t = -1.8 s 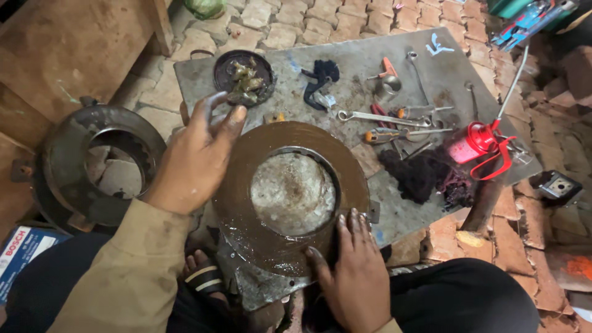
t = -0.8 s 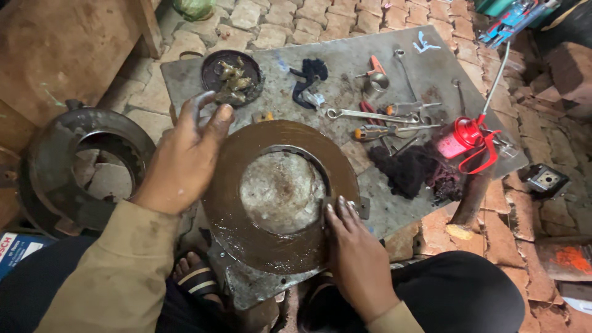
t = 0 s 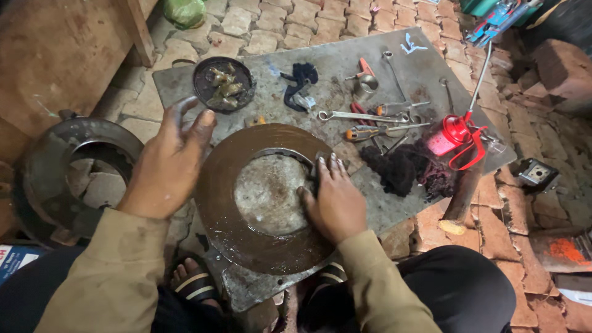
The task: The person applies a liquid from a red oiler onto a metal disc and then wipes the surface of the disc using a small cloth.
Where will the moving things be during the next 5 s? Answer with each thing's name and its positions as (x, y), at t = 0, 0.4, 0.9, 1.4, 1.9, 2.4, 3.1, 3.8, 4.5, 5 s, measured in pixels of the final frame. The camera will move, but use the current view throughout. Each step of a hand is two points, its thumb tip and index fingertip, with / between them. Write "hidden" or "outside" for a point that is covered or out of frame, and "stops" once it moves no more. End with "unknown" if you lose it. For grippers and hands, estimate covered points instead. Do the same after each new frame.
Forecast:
small dark abrasive cloth: (322, 166) (326, 196) (319, 181) (311, 166) (263, 150) (286, 163) (319, 181) hidden hidden (223, 212)
left hand: (207, 118)/(192, 104) (212, 121)/(196, 103) (219, 125)/(204, 107) (220, 130)/(202, 106) (222, 134)/(205, 108) (225, 131)/(207, 107) (227, 135)/(209, 108) (230, 146)/(205, 114) (229, 148)/(203, 119) (227, 146)/(201, 117)
right hand: (301, 191)/(326, 158) (303, 220)/(332, 188) (300, 232)/(332, 202) (283, 187)/(317, 156) (241, 177)/(266, 141) (264, 164)/(286, 129) (299, 198)/(328, 169) (293, 264)/(327, 221) (226, 322)/(257, 254) (191, 271)/(218, 209)

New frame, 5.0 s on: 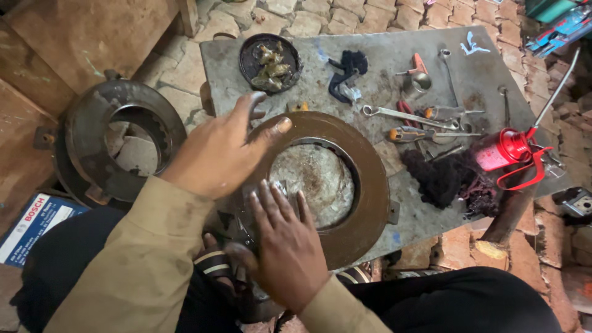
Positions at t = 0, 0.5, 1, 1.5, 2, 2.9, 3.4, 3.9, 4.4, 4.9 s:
small dark abrasive cloth: (264, 192) (295, 133) (365, 203) (365, 233) (373, 214) (364, 209) (372, 195) (363, 213) (351, 242) (336, 245)
left hand: (282, 126)/(255, 92) (253, 90)/(235, 82) (266, 90)/(247, 75) (269, 102)/(246, 79) (274, 105)/(255, 83) (276, 109)/(255, 89) (277, 112)/(258, 88) (282, 115)/(262, 89) (284, 119)/(265, 89) (284, 122)/(263, 94)
right hand: (227, 246)/(258, 189) (271, 161)/(299, 127) (340, 218)/(373, 191) (344, 252)/(371, 222) (351, 231)/(381, 203) (350, 216)/(378, 197) (348, 199)/(383, 188) (350, 230)/(381, 206) (341, 268)/(370, 231) (312, 289)/(352, 236)

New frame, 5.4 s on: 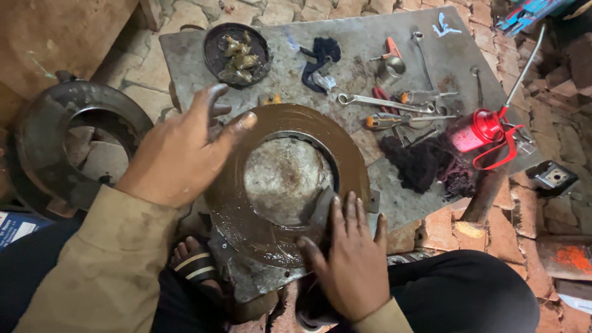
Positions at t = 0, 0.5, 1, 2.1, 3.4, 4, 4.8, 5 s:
small dark abrasive cloth: (324, 209) (332, 180) (330, 160) (338, 151) (330, 221) (252, 249) (266, 181) (269, 166)
left hand: (247, 122)/(224, 89) (246, 124)/(221, 87) (245, 123)/(221, 88) (248, 127)/(227, 89) (246, 135)/(220, 94) (207, 84)/(190, 67) (216, 86)/(199, 73) (219, 90)/(204, 79)
right hand: (304, 241)/(341, 197) (312, 197)/(350, 165) (320, 175)/(348, 146) (336, 164)/(343, 146) (327, 245)/(336, 217) (260, 278)/(258, 243) (230, 185)/(222, 156) (244, 161)/(240, 135)

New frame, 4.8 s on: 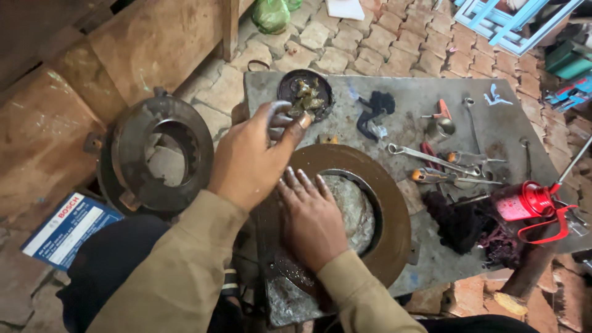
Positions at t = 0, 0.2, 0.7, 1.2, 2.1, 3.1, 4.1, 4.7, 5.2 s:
small dark abrasive cloth: (314, 208) (319, 194) (330, 162) (339, 168) (356, 153) (363, 157) (363, 150) (353, 150) (345, 150)
left hand: (305, 123)/(289, 109) (305, 125)/(291, 114) (306, 127)/(291, 115) (306, 131)/(287, 112) (305, 143)/(289, 132) (301, 143)/(287, 128) (299, 143)/(283, 129) (297, 143)/(280, 126) (294, 142)/(276, 120)
right hand: (284, 205)/(281, 178) (298, 186)/(298, 162) (329, 179)/(331, 155) (353, 191)/(345, 164) (369, 162)/(364, 150) (373, 155)/(374, 152) (370, 148)/(367, 140) (354, 154)/(345, 144) (349, 154)/(339, 142)

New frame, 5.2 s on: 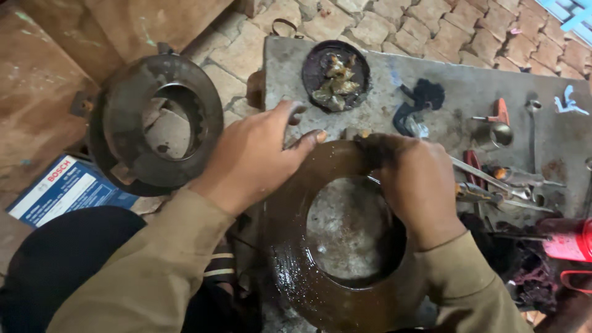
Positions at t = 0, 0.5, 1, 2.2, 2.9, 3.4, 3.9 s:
small dark abrasive cloth: (374, 151) (347, 157) (344, 155) (347, 134) (324, 151) (314, 156) (311, 159)
left hand: (313, 137)/(295, 104) (313, 129)/(290, 104) (311, 126)/(291, 101) (329, 185)/(337, 142) (309, 152)/(309, 137) (294, 150)/(300, 135) (284, 152)/(294, 140)
right hand: (378, 158)/(368, 140) (359, 162)/(343, 141) (365, 164)/(347, 144) (350, 155)/(348, 141) (336, 161)/(344, 154) (326, 166)/(332, 155) (321, 171)/(327, 168)

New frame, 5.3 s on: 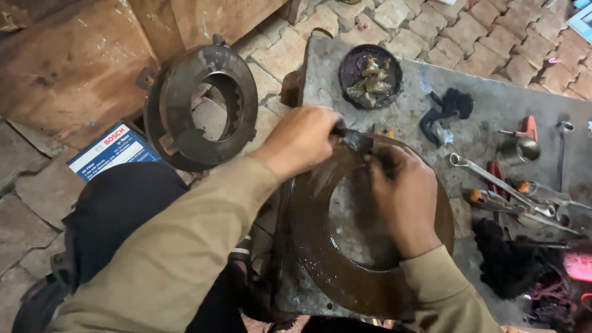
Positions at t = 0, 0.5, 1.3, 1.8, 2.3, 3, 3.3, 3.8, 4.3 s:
small dark abrasive cloth: (355, 141) (350, 147) (309, 199) (341, 148) (316, 162) (308, 179) (305, 188) (341, 160) (338, 169)
left hand: (331, 134)/(333, 130) (324, 138)/(330, 136) (283, 182)/(289, 179) (317, 145)/(317, 140) (288, 156)/(293, 151) (280, 172)/(286, 165) (276, 180)/(282, 174) (315, 153)/(313, 136) (323, 125)/(311, 103)
right hand: (368, 159)/(375, 151) (362, 167)/(366, 151) (329, 213)/(328, 201) (348, 163)/(362, 162) (328, 174)/(331, 171) (319, 190)/(321, 183) (318, 202)/(320, 195) (353, 182)/(362, 174) (345, 186)/(357, 149)

